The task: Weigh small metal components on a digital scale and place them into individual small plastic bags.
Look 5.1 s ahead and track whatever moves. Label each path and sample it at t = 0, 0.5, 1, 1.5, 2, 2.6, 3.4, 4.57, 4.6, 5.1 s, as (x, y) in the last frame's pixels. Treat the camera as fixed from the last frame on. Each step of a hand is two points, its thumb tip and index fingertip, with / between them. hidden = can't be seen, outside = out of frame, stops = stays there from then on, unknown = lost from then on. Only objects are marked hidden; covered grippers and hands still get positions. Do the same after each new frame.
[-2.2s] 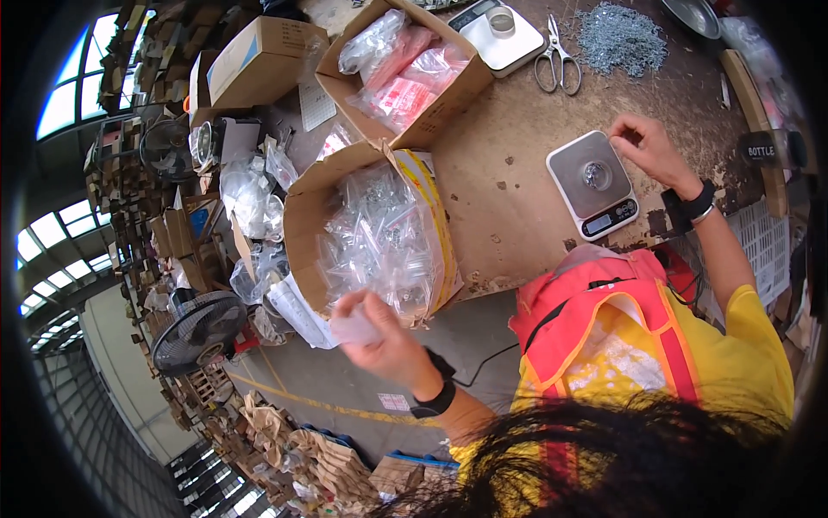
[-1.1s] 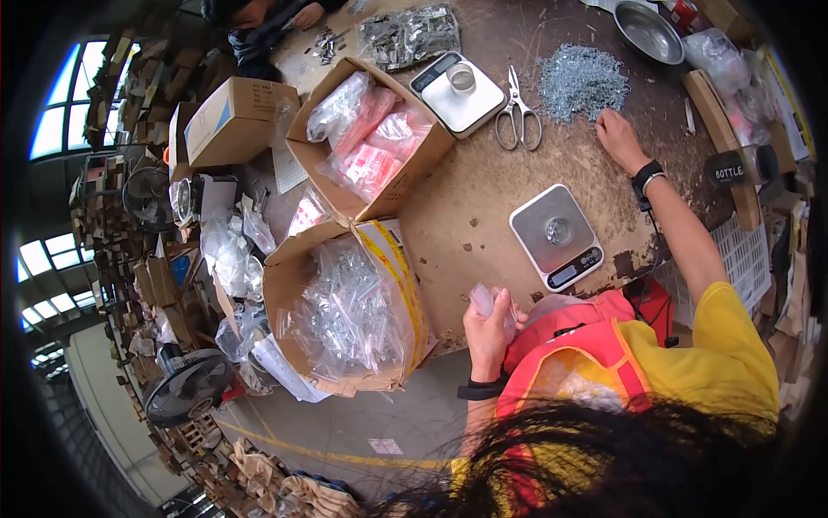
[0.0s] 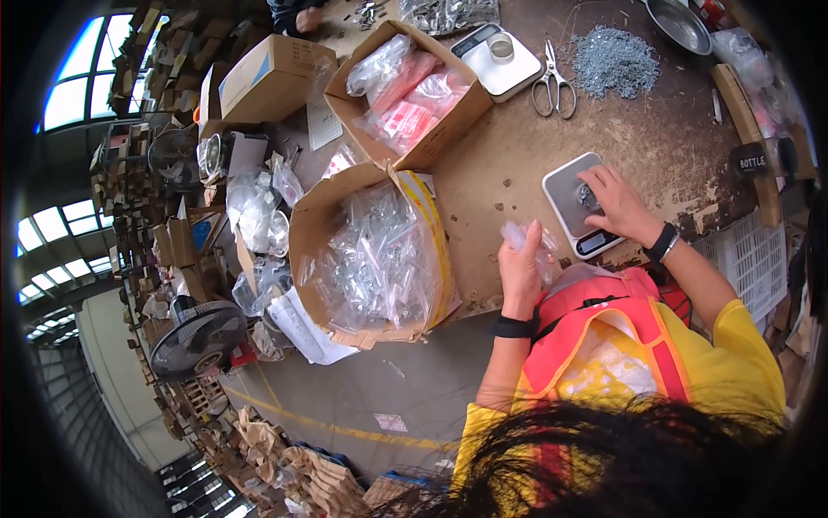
small clear weighing cup: (587, 197) hidden hidden hidden (593, 198) (555, 227) (619, 130) (591, 182) stops
stack of empty small plastic bags: (516, 236) (518, 234) (515, 215) (525, 216) (491, 244) (525, 245) (499, 238) (492, 244) (491, 244) (483, 247)
small clear zip bag: hidden (551, 245) (540, 201) (542, 208) (501, 221) (535, 225) (519, 233) (522, 238) (523, 238) (515, 241)
left hand: (534, 224)/(537, 230) (537, 219)/(539, 223) (541, 207)/(536, 201) (554, 209)/(549, 210) (505, 230)/(504, 228) (528, 236)/(524, 232) (511, 232)/(511, 220) (508, 236)/(517, 237) (508, 237)/(517, 238) (499, 241)/(508, 242)
right hand: (594, 217)/(587, 179) (561, 218)/(567, 213) (552, 198)/(547, 185) (550, 208)/(564, 203) (597, 215)/(597, 179) (557, 247)/(553, 214) (609, 140)/(623, 127) (589, 198)/(592, 160) (588, 199)/(592, 160) (624, 91)/(628, 82)

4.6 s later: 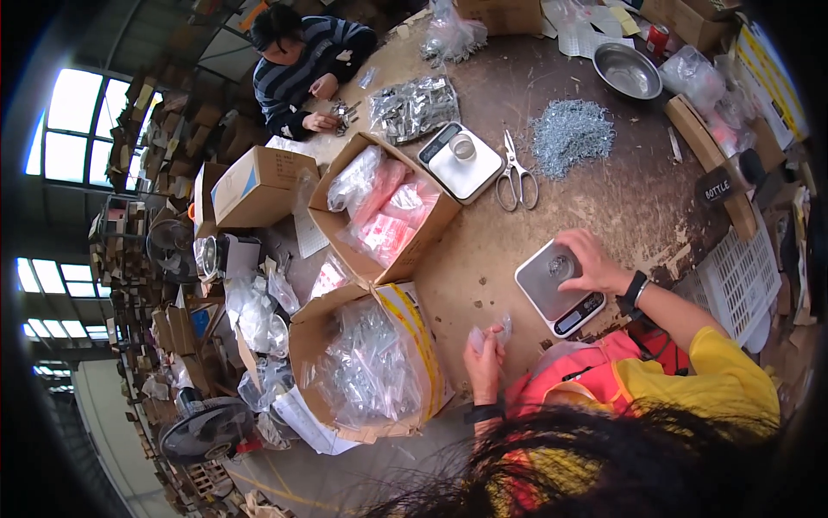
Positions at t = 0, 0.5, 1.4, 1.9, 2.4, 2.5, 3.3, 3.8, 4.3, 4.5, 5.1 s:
pinch of small metal screws: hidden (589, 150) (587, 221) (562, 254) hidden hidden hidden hidden hidden hidden hidden
right hand: (562, 281)/(561, 243) (586, 161)/(589, 150) (588, 204)/(580, 211) (564, 240)/(554, 243) (584, 198)/(575, 201) (589, 186)/(581, 189) (576, 258)/(564, 258) (569, 233)/(553, 227) (518, 318)/(514, 312) (519, 315)/(515, 309) (519, 310)/(517, 297)

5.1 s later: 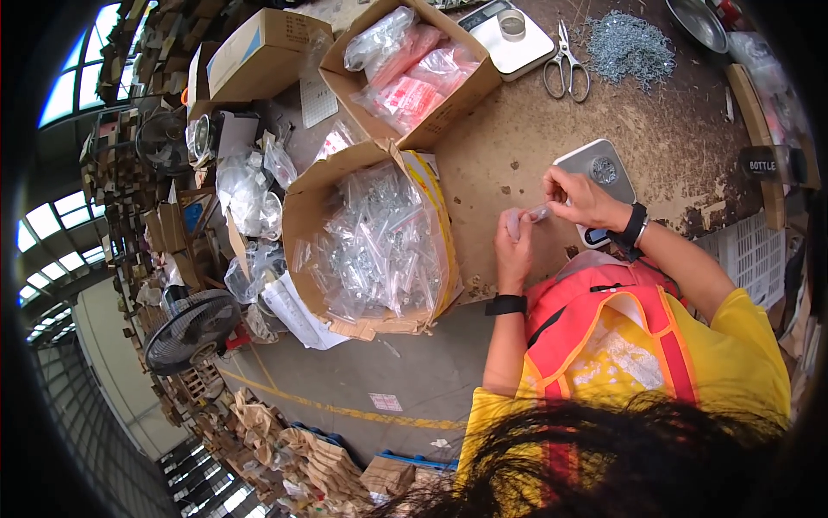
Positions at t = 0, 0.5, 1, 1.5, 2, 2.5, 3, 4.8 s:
small clear weighing cup: (603, 170) (603, 170) (603, 170) (603, 170) (603, 170) (603, 170) (603, 170) (567, 214)
stack of empty small plastic bags: (512, 225) (514, 228) (409, 301) (521, 242) (521, 235) (532, 215) (531, 231) (539, 233)
small clear zip bag: (540, 212) (538, 216) (473, 251) hidden hidden hidden hidden hidden
left hand: (524, 214)/(529, 215) (531, 215)/(536, 216) (426, 270)/(426, 266) (540, 244)/(539, 237) (544, 227)/(541, 239) (550, 201)/(551, 212) (556, 227)/(555, 223) (544, 226)/(540, 225)
right hand: (552, 204)/(552, 190) (545, 211)/(547, 196) (607, 150)/(612, 141) (646, 136)/(653, 125) (622, 130)/(626, 125) (566, 233)/(571, 217) (585, 201)/(584, 204) (565, 229)/(565, 197)

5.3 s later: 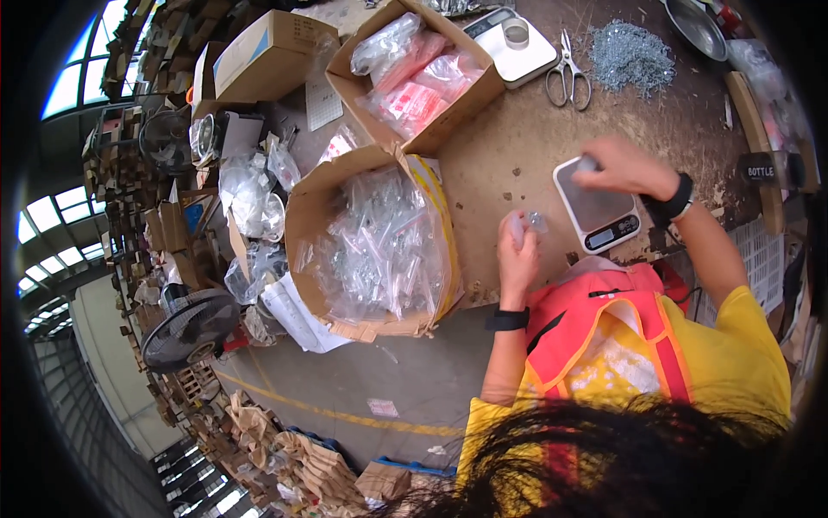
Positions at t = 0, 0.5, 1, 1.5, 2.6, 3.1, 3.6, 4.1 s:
small clear weighing cup: (586, 167) (644, 83) (645, 124) (599, 189) stops
stack of empty small plastic bags: (516, 229) (499, 232) (498, 235) (509, 237) (514, 233) (517, 236) (436, 284) (482, 249)
small clear zip bag: (536, 223) (528, 224) (529, 224) (539, 235) (542, 229) (541, 230) (492, 250) hidden
left hand: (528, 228)/(524, 215) (518, 228)/(521, 217) (515, 232)/(521, 222) (525, 238)/(526, 238) (531, 226)/(530, 226) (528, 229)/(532, 229) (457, 264)/(460, 259) (493, 240)/(495, 243)
right hand: (581, 180)/(594, 164) (636, 93)/(645, 74) (639, 134)/(646, 109) (574, 242)/(560, 231) (552, 217)/(552, 206) (551, 223)/(551, 211) (603, 167)/(605, 163) (628, 172)/(631, 166)

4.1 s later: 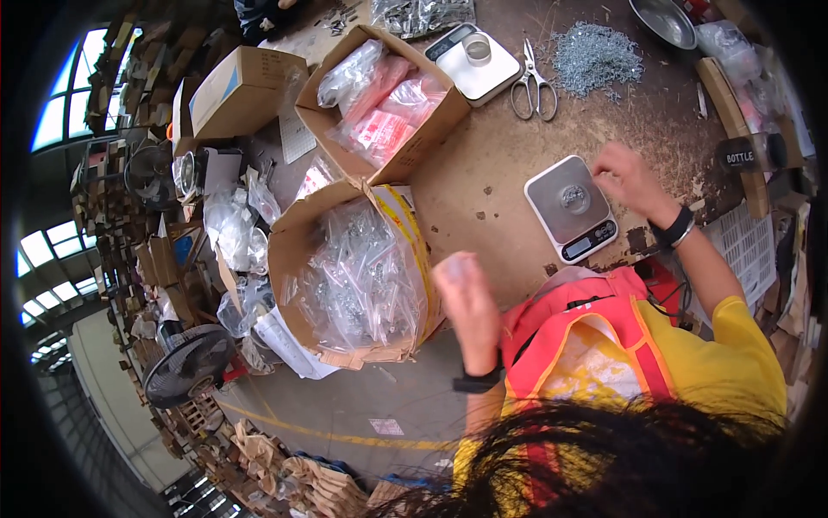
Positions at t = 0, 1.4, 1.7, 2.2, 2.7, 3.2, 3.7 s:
stack of empty small plastic bags: (457, 271) (505, 249) (515, 244) (509, 242) (496, 250) (489, 251) (527, 234)
small clear zip bag: hidden hidden hidden (538, 249) (547, 226) (538, 228) (543, 220)
left hand: (467, 262)/(470, 263) (518, 242)/(522, 225) (490, 234)/(529, 214) (518, 233)/(524, 223) (509, 242)/(503, 223) (513, 237)/(514, 234) (545, 232)/(540, 230)
right hand: (602, 176)/(604, 170) (572, 213)/(572, 196) (535, 252)/(532, 241) (539, 228)/(541, 227) (552, 200)/(550, 202) (558, 200)/(556, 203) (552, 218)/(562, 216)

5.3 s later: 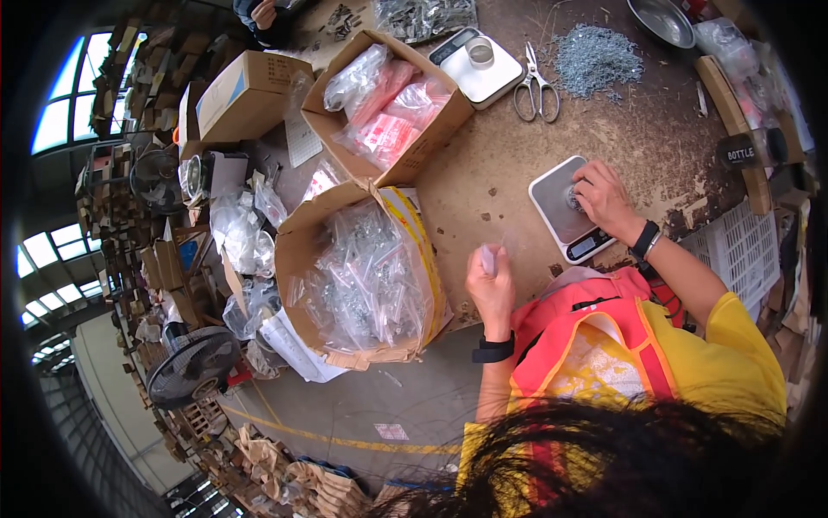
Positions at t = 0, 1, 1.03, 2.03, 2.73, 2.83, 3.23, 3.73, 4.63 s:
small clear weighing cup: (574, 197) (574, 197) (574, 197) (577, 198) (542, 240) (540, 238) (532, 222) (603, 81) (585, 187)
stack of empty small plastic bags: (488, 260) (490, 260) (489, 260) (484, 263) (513, 254) (514, 256) (503, 251) (487, 257) (489, 258)
small clear zip bag: (503, 241) (509, 243) (509, 243) (498, 245) (519, 228) (519, 231) (519, 231) (512, 242) (516, 239)
left hand: (501, 249)/(499, 253) (502, 248)/(501, 254) (502, 248)/(501, 254) (495, 253)/(492, 253) (521, 248)/(515, 245) (523, 249)/(519, 247) (514, 246)/(516, 246) (501, 253)/(503, 249) (504, 252)/(505, 246)
right hand: (581, 198)/(583, 192) (604, 156)/(607, 144) (609, 144)/(613, 130) (583, 215)/(583, 174) (542, 254)/(542, 223) (543, 254)/(544, 225) (534, 233)/(549, 210) (599, 95)/(611, 82) (589, 205)/(587, 173)

